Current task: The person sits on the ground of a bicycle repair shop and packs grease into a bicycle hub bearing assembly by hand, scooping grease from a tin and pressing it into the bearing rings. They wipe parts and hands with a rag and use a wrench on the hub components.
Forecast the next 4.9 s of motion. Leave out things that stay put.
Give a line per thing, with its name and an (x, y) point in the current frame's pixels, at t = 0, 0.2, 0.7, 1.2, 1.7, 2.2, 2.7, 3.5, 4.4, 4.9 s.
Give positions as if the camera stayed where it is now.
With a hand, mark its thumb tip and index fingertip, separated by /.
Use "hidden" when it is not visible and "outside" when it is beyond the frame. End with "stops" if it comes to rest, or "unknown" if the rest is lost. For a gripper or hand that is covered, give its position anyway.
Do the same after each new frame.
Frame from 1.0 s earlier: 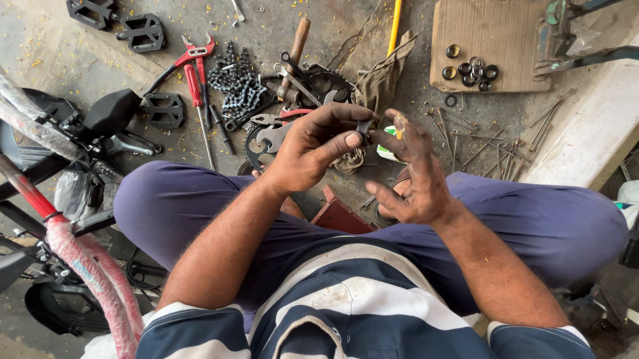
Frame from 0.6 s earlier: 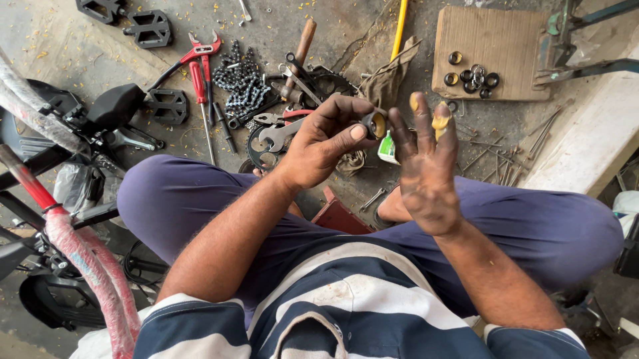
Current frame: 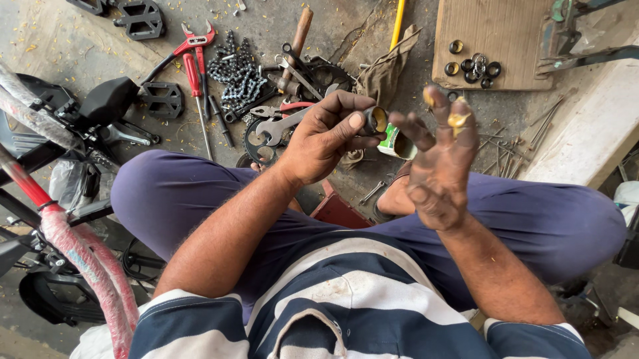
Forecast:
black metal bearing cup: (374, 120) (371, 112) (367, 110) (369, 123) (368, 109) (360, 112) (366, 114) (382, 132) (482, 27) hidden
left hand: (357, 116)/(369, 104) (359, 120)/(363, 101) (357, 118)/(358, 96) (363, 136)/(368, 113) (362, 123)/(370, 86) (353, 109)/(368, 99) (356, 121)/(365, 98) (364, 138)/(360, 104) (333, 111)/(325, 102) (361, 142)/(361, 115)
right hand: (403, 187)/(455, 103) (361, 194)/(411, 143) (366, 161)/(402, 133) (375, 177)/(417, 107) (402, 185)/(443, 94) (360, 163)/(386, 141) (367, 188)/(402, 110) (377, 152)/(431, 92) (475, 31)/outside (452, 57)/(477, 18)

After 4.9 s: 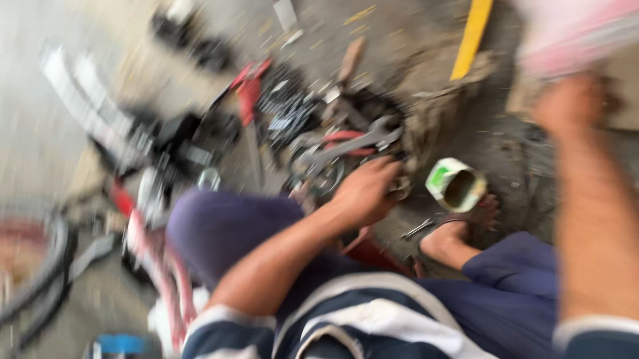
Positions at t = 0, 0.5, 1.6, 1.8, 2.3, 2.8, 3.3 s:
black metal bearing cup: hidden hidden hidden hidden (411, 141) (414, 221) (406, 226)
left hand: (399, 196)/(402, 167) (369, 122)/(348, 103) (408, 164)/(412, 155) (416, 163)/(419, 156) (417, 150)/(420, 135) (395, 232)/(412, 196) (395, 248)/(409, 205)

